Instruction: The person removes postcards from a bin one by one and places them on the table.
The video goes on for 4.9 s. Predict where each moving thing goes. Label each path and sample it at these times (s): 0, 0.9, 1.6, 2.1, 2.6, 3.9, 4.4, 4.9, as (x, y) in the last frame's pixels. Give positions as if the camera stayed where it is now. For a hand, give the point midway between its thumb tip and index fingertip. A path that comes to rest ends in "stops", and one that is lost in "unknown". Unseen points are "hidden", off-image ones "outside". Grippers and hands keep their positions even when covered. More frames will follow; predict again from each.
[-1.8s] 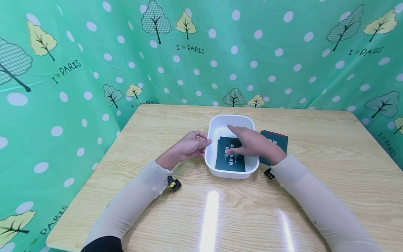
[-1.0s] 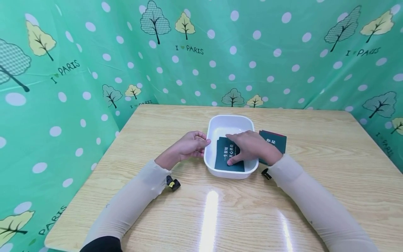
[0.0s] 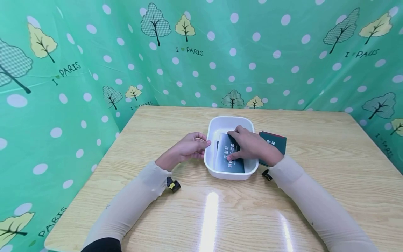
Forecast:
dark green postcard with two lines of white text: (230, 153) (232, 147) (253, 124) (275, 119) (280, 132) (271, 150) (271, 150) (272, 146)
right hand: (225, 146) (232, 127) (261, 102) (285, 95) (282, 110) (266, 138) (266, 138) (261, 126)

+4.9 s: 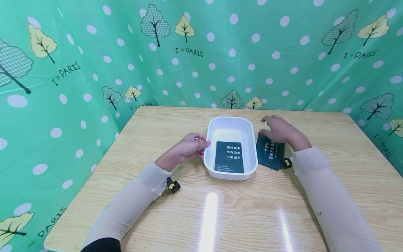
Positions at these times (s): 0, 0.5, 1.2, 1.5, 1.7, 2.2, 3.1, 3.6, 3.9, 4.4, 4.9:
dark green postcard with white text and fine print: (229, 157) (229, 157) (229, 157) (229, 157) (229, 157) (229, 157) (230, 156) (230, 152) (231, 152) (233, 146) (236, 135)
right hand: (260, 126) (241, 124) (228, 139) (227, 146) (227, 148) (227, 152) (227, 150) (226, 146) (226, 136) (230, 130) (237, 118)

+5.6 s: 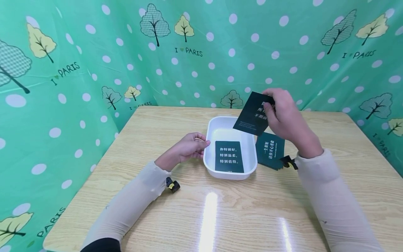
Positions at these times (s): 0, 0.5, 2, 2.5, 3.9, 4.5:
dark green postcard with white text and fine print: (254, 114) (269, 111) (271, 145) stops
right hand: (264, 98) (278, 92) (269, 132) (268, 136) (262, 128) (238, 126)

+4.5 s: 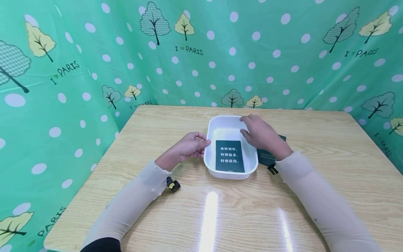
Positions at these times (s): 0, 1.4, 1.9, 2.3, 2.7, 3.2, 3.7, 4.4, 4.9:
dark green postcard with three lines of white text: (230, 156) (230, 156) (230, 155) (230, 154) (231, 153) (233, 149) (239, 131) (255, 114) (271, 112)
right hand: (239, 126) (227, 151) (227, 149) (227, 148) (228, 143) (232, 130) (243, 114) (268, 96) (285, 92)

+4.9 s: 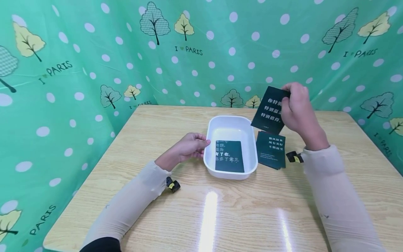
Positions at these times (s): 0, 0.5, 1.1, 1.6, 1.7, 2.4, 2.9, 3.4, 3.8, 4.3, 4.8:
dark green postcard with three lines of white text: (271, 111) (282, 123) (277, 140) (276, 145) (275, 145) (273, 146) stops
right hand: (285, 91) (288, 100) (272, 120) (269, 129) (269, 129) (270, 133) (269, 134) (268, 133) (261, 125) (239, 127) (226, 140)

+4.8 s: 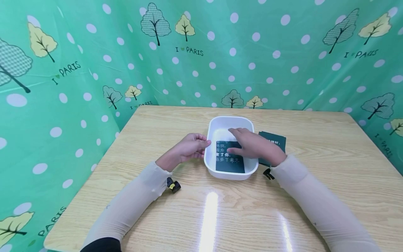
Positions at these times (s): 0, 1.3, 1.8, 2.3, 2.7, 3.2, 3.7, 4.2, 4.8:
dark green postcard with large gray and white text: (230, 157) (229, 155) (230, 153) (231, 152) (230, 145) (237, 126) (256, 110) (277, 108) (279, 130)
right hand: (226, 141) (225, 150) (226, 145) (228, 137) (230, 127) (245, 109) (269, 93) (294, 90) (284, 106)

